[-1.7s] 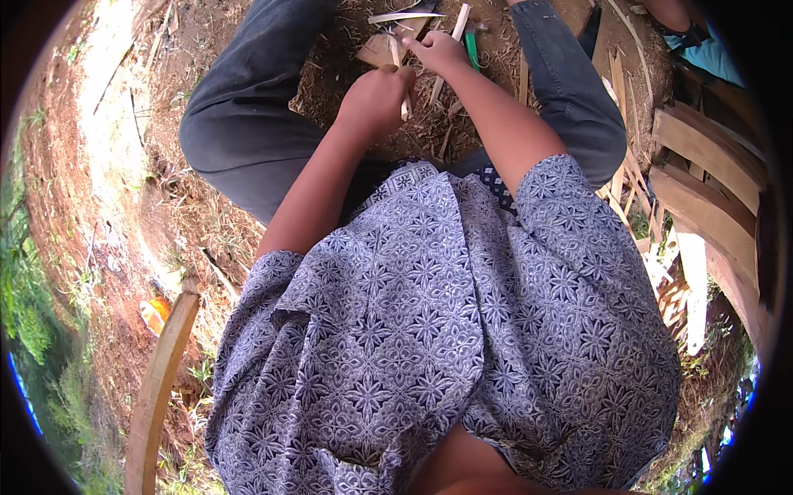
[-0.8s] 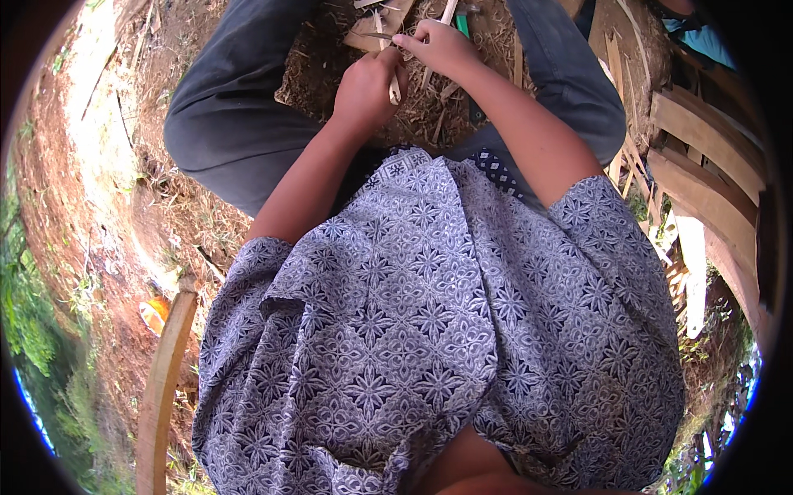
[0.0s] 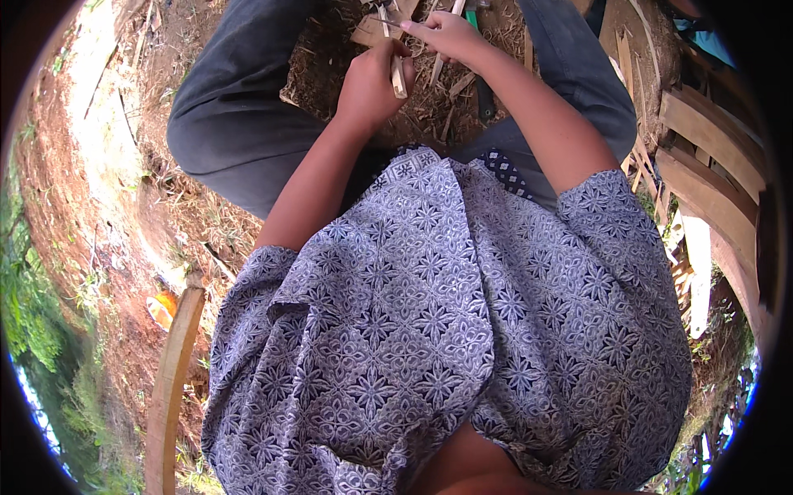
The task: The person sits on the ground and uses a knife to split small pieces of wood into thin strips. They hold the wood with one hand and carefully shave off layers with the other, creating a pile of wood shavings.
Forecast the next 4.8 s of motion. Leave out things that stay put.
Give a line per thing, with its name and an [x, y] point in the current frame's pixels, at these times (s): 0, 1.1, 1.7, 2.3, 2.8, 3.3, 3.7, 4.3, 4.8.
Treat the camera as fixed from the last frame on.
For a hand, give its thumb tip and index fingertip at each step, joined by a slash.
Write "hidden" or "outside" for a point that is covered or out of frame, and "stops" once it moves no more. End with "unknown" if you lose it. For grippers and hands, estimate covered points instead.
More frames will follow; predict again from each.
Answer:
thin wooden stick: [393, 52] [401, 55] [403, 56] [404, 54] [409, 54] [391, 48] [412, 65] [402, 55] [412, 60]
knife with wooden handle: [401, 25] hidden [406, 26] [410, 28] [413, 30] [394, 28] [424, 20] [406, 34] [422, 36]
left hand: [410, 61]/[404, 54] [417, 68]/[412, 58] [416, 68]/[408, 62] [416, 72]/[413, 63] [412, 79]/[414, 67] [401, 68]/[399, 56] [423, 88]/[419, 81] [417, 69]/[414, 62] [424, 80]/[422, 71]
right hand: [402, 27]/[429, 38] outside/[422, 6] [410, 25]/[441, 27] outside/[419, 11] [416, 31]/[445, 36] [397, 29]/[423, 34] [428, 26]/[456, 42] [408, 36]/[439, 43] [422, 40]/[452, 46]

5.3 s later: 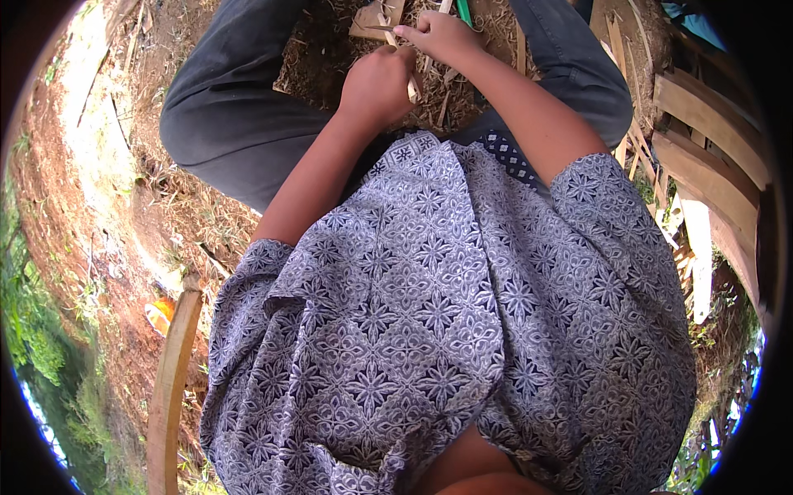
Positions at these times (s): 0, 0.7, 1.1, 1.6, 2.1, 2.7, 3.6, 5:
thin wooden stick: [398, 54] [408, 60] [406, 58] [410, 62] [414, 62] [415, 72] [422, 71] outside
knife with wooden handle: [394, 28] [412, 35] [404, 31] [400, 18] [402, 20] [397, 24] [449, 46] [434, 20]
left hand: [410, 79]/[405, 69] [413, 91]/[414, 79] [414, 88]/[414, 80] [418, 88]/[417, 79] [423, 88]/[418, 80] [426, 94]/[419, 84] [422, 98]/[428, 86] outside
right hand: [395, 33]/[427, 37] [419, 33]/[449, 34] [409, 32]/[437, 36] [399, 17]/[426, 25] [403, 20]/[437, 25] [399, 28]/[426, 33] [429, 18]/[441, 41] [419, 11]/[415, 10]

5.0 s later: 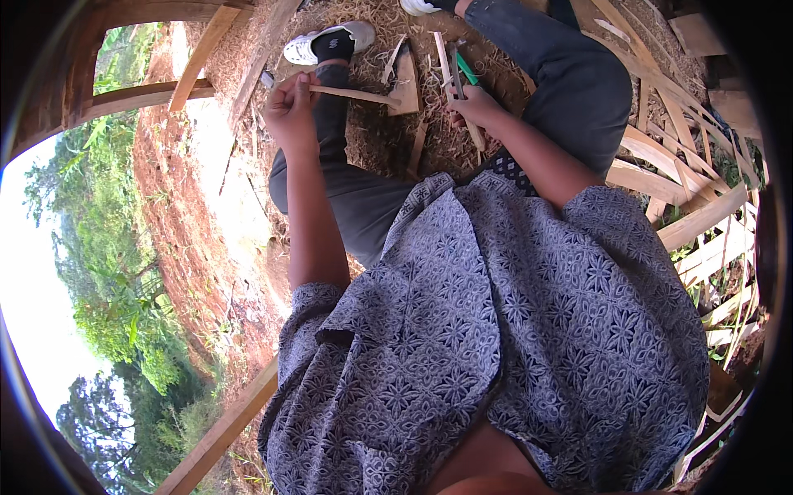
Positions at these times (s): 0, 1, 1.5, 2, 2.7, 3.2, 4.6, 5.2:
thin wooden stick: [347, 93] [375, 89] [389, 83] [390, 87] [390, 94] [379, 109] [378, 117] [375, 116]
knife with wooden handle: [462, 97] [463, 100] [412, 93] [397, 92] [401, 104] [388, 108] [413, 116] [413, 118]
left hand: [305, 77]/[307, 74] [353, 90]/[348, 83] [368, 82]/[361, 81] [378, 88]/[372, 88] [375, 97]/[368, 95] [371, 116]/[361, 114] [374, 124]/[371, 125] [368, 121]/[365, 122]
right hand: [445, 94]/[445, 94] [462, 116]/[455, 105] [418, 104]/[416, 91] [415, 104]/[410, 96] [411, 118]/[406, 105] [405, 125]/[400, 113] [417, 122]/[421, 117] [420, 123]/[425, 119]

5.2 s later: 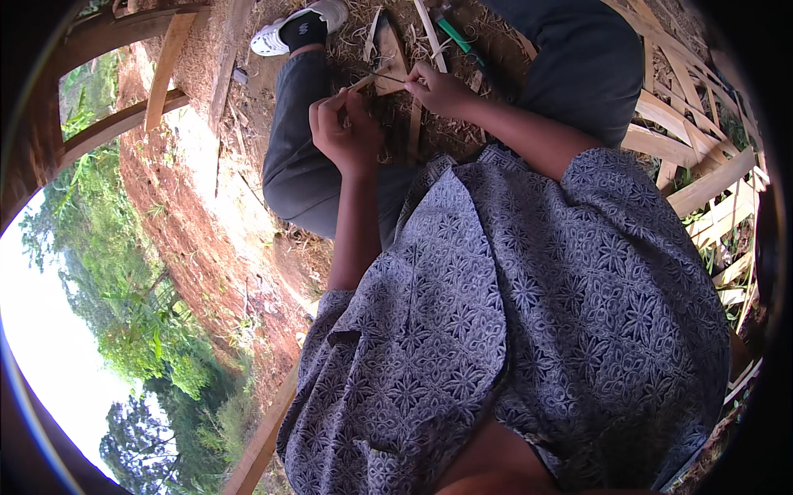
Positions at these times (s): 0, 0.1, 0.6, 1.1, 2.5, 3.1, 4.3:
knife with wooden handle: [399, 80] [392, 74] [363, 77] [412, 77] [377, 87] [368, 83] [410, 82]
left hand: [350, 91]/[346, 93] [338, 88]/[335, 89] [331, 89]/[330, 83] [341, 87]/[341, 84] [347, 89]/[340, 93] [336, 95]/[330, 98] [348, 92]/[344, 96]
right hand: [407, 85]/[412, 80] [401, 82]/[407, 76] [389, 92]/[377, 71] [408, 90]/[405, 78] [400, 100]/[395, 88] [389, 94]/[381, 83] [416, 88]/[412, 77]

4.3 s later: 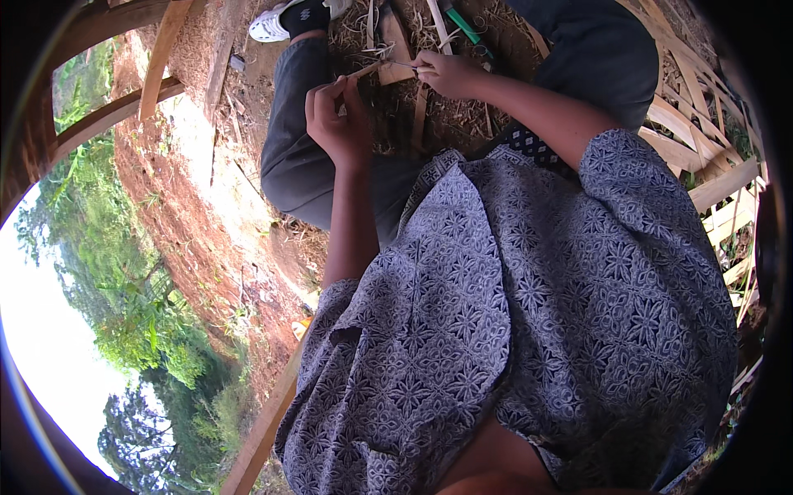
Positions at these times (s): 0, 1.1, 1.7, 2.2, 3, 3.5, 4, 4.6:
thin wooden stick: [359, 73] [350, 75] [354, 78] [357, 77] [394, 63] [424, 55] [405, 60] [383, 84]
knife with wooden handle: [413, 67] [404, 72] [386, 71] [414, 73] [398, 44] [420, 36] [408, 42] [359, 56]
left hand: [349, 77]/[345, 81] [332, 79]/[327, 85] [332, 85]/[329, 88] [339, 85]/[334, 89] [439, 117]/[424, 87] unknown
right hand: [419, 73]/[415, 62] [410, 80]/[410, 73] [399, 91]/[393, 80] [415, 87]/[412, 75] [419, 76]/[418, 62] [428, 69]/[429, 56] [431, 71]/[419, 67] [387, 85]/[388, 71]

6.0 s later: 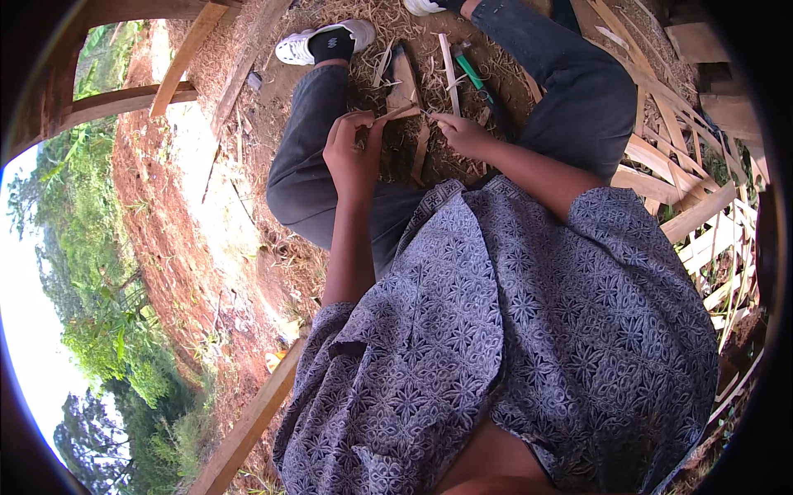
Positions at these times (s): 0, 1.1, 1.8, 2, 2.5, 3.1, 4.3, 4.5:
thin wooden stick: [392, 115] [376, 104] [372, 110] [379, 113] [400, 127] [396, 124] [394, 128] [389, 127]
knife with wooden handle: [425, 113] [422, 107] [405, 115] [391, 118] [410, 128] [415, 119] [431, 107] [432, 117]
left hand: [379, 121]/[369, 120] [368, 108]/[362, 106] [362, 117]/[359, 113] [365, 124]/[362, 122] [404, 160]/[404, 148] [420, 152]/[415, 147] [424, 161]/[421, 145] [420, 159]/[417, 143]
right hand: [442, 127]/[432, 116] [435, 117]/[422, 106] [418, 126]/[411, 116] [411, 129]/[405, 121] [418, 127]/[421, 121] [420, 121]/[435, 116] [432, 108]/[447, 103] [433, 116]/[452, 110]

